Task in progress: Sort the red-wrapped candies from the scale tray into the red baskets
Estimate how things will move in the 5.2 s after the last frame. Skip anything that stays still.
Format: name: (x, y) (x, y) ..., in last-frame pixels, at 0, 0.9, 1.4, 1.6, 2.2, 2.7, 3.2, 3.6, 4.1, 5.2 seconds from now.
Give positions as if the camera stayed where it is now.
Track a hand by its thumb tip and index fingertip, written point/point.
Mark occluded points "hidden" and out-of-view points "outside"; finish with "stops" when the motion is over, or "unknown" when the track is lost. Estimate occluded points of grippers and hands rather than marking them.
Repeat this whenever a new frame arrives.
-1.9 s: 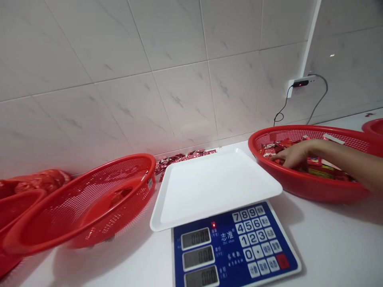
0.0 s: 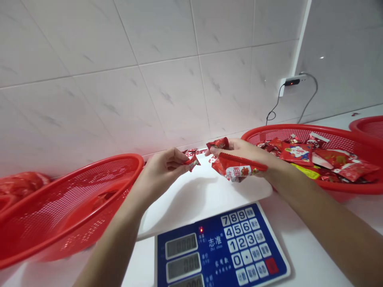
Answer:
large red snack packet with cream label: (238, 167) (237, 190) (238, 190) (239, 185) (237, 180) (232, 189) (239, 187) (242, 193) (242, 196) (249, 187)
small red and white candy: (193, 163) (188, 181) stops
small red candy: (218, 144) (209, 159) (208, 160) (196, 158) (202, 177) stops
oblong red patterned candy: hidden hidden hidden hidden hidden hidden (203, 152) (198, 159) (199, 167) (201, 157)
left hand: (195, 164)/(188, 165) (206, 163)/(208, 162) (208, 164)/(207, 166) (197, 157)/(195, 160) (200, 161)/(197, 168) (212, 168)/(207, 167) (191, 154)/(196, 161) (197, 159)/(189, 159) (212, 168)/(205, 176) (191, 157)/(195, 162)
right hand: (201, 155)/(207, 158) (192, 176)/(204, 181) (192, 178)/(204, 180) (198, 168)/(198, 169) (204, 162)/(199, 146) (198, 156)/(194, 146) (194, 146)/(204, 176) (200, 163)/(205, 171) (189, 168)/(206, 170) (197, 145)/(214, 170)

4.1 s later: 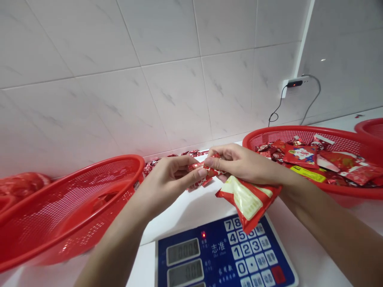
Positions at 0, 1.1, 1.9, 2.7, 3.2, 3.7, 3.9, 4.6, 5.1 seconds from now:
large red snack packet with cream label: (248, 200) (255, 191) (266, 201) (269, 203) (267, 206) (267, 208) (266, 209) (245, 189) (233, 174)
oblong red patterned candy: (202, 170) (204, 159) (207, 178) (209, 182) (209, 183) (209, 183) (209, 184) (200, 176) (203, 184)
left hand: (216, 170)/(208, 179) (194, 159)/(198, 164) (203, 174)/(200, 190) (201, 181)/(198, 199) (205, 183)/(198, 201) (205, 185)/(198, 200) (206, 182)/(198, 200) (201, 172)/(194, 187) (235, 192)/(230, 149)
right hand: (192, 171)/(210, 172) (200, 147)/(218, 172) (206, 172)/(227, 179) (208, 176)/(225, 184) (208, 179)/(229, 186) (207, 183)/(227, 187) (208, 182)/(227, 186) (205, 155)/(208, 163) (217, 131)/(213, 135)

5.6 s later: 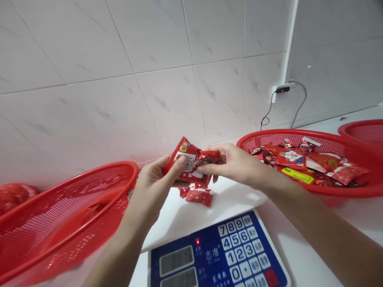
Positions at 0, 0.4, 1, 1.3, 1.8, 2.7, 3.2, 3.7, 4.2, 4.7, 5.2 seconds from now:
large red snack packet with cream label: (191, 162) (197, 166) (186, 160) (200, 166) (188, 176) (189, 183) stops
dark maroon candy packet: hidden hidden hidden hidden hidden hidden hidden hidden hidden (205, 177) (175, 170)
orange-red candy with gold lettering: hidden hidden hidden hidden hidden hidden hidden hidden hidden (196, 147) (215, 141)
crimson packet with white circle: hidden hidden hidden hidden hidden hidden hidden hidden hidden (218, 151) (234, 145)
left hand: (194, 157)/(196, 159) (194, 161)/(194, 160) (186, 163)/(181, 158) (184, 166)/(184, 167) (189, 173)/(181, 162) (171, 158)/(171, 156) (182, 165)/(184, 167) (180, 159)/(185, 171) (181, 161)/(182, 171) (200, 169)/(206, 171) (179, 171)/(178, 162)
right hand: (190, 179)/(195, 169) (191, 168)/(195, 165) (200, 144)/(197, 153) (201, 165)/(199, 141) (202, 157)/(204, 136) unknown

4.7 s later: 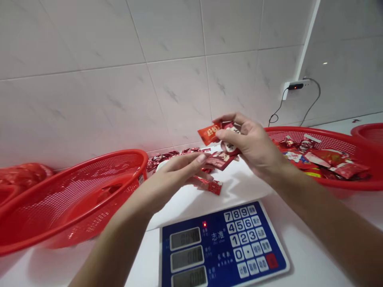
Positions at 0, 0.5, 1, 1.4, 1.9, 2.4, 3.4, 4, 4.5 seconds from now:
dark maroon candy packet: (219, 160) (188, 154) (195, 194) stops
orange-red candy with gold lettering: (209, 134) (226, 130) (222, 134) (208, 151) (202, 157) (201, 159) (192, 163) (201, 182) (201, 182)
orange-red candy with gold lettering: hidden hidden hidden hidden hidden hidden (214, 144) (206, 151) (206, 157)
crimson packet with white circle: (229, 140) (244, 136) (241, 140) (231, 154) (225, 160) (225, 159) (235, 148) (230, 153) (228, 157)
left hand: (212, 155)/(215, 159) (189, 157)/(188, 149) (190, 151)/(185, 154) (203, 142)/(203, 153) (217, 168)/(214, 153) (213, 167)/(211, 154) (201, 157)/(195, 149) (202, 148)/(200, 150) (213, 154)/(208, 151)
right hand: (213, 134)/(217, 122) (229, 131)/(233, 122) (224, 134)/(227, 125) (211, 150)/(211, 140) (205, 157)/(205, 148) (202, 161)/(206, 148) (211, 144)/(222, 136) (205, 151)/(215, 142) (201, 156)/(211, 147)

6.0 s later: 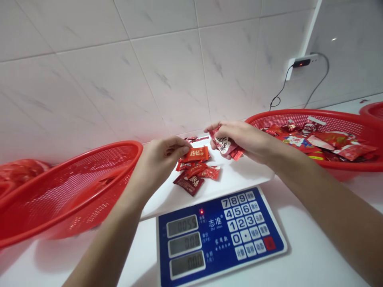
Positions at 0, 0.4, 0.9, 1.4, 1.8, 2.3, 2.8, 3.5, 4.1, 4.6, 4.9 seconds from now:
crimson packet with white circle: (223, 143) (205, 158) (200, 147) (200, 149) (203, 153) (201, 152) (199, 159) (210, 183) stops
red candy packet: (237, 153) (231, 167) (232, 163) (237, 159) (233, 156) (235, 157) (236, 150) (237, 146) hidden hidden hidden
left hand: (189, 149)/(191, 152) (209, 143)/(206, 134) (211, 143)/(201, 144) (201, 145)/(192, 146) (201, 165)/(200, 152) (204, 153)/(192, 150) (201, 152)/(192, 151) (200, 142)/(195, 147) (188, 161)/(189, 160) (192, 159)/(193, 159) (201, 165)/(201, 168)
right hand: (212, 137)/(204, 135) (192, 162)/(192, 151) (188, 162)/(202, 143) (193, 149)/(205, 155) (201, 149)/(198, 145) (203, 150)/(201, 143) (206, 138)/(204, 131) (208, 131)/(204, 125) (207, 161)/(206, 158) (205, 155)/(203, 154) (205, 156)/(202, 154)

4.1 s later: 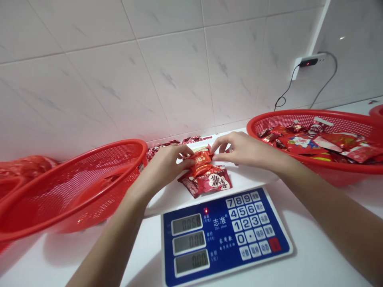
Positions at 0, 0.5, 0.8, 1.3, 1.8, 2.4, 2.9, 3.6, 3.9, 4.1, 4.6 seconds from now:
dark maroon candy packet: (190, 184) (190, 184) (190, 184) (190, 184) (190, 184) (190, 184) (187, 181) (183, 178) (184, 174) (182, 178) (171, 188)
orange-red candy with gold lettering: (201, 159) (201, 159) (205, 156) (203, 150) (204, 150) (214, 133) (317, 53) (303, 59) (295, 61) (292, 59) (276, 73)
crimson packet with white circle: (215, 180) (215, 180) (215, 180) (215, 180) (215, 180) (215, 180) (215, 177) (199, 155) (190, 148) (179, 163) (186, 171)
red candy packet: hidden hidden hidden (234, 159) (239, 165) (247, 152) (303, 85) (292, 94) (286, 97) (282, 97) (272, 106)
left hand: (193, 159)/(193, 159) (196, 157)/(197, 158) (206, 163)/(205, 166) (205, 152)/(197, 149) (213, 144)/(198, 147) (203, 135)/(194, 126) (224, 178)/(219, 158) (210, 155)/(205, 150) (199, 141)/(190, 136) (189, 166)/(189, 147) (183, 191)/(195, 165)
right hand: (211, 160)/(210, 157) (210, 154)/(207, 153) (209, 155)/(206, 153) (200, 149)/(201, 152) (189, 150)/(203, 165) (205, 124)/(212, 138) (309, 55)/(295, 65) (299, 55)/(301, 61) (293, 58)/(294, 67) (289, 55)/(288, 67) (275, 67)/(272, 78)

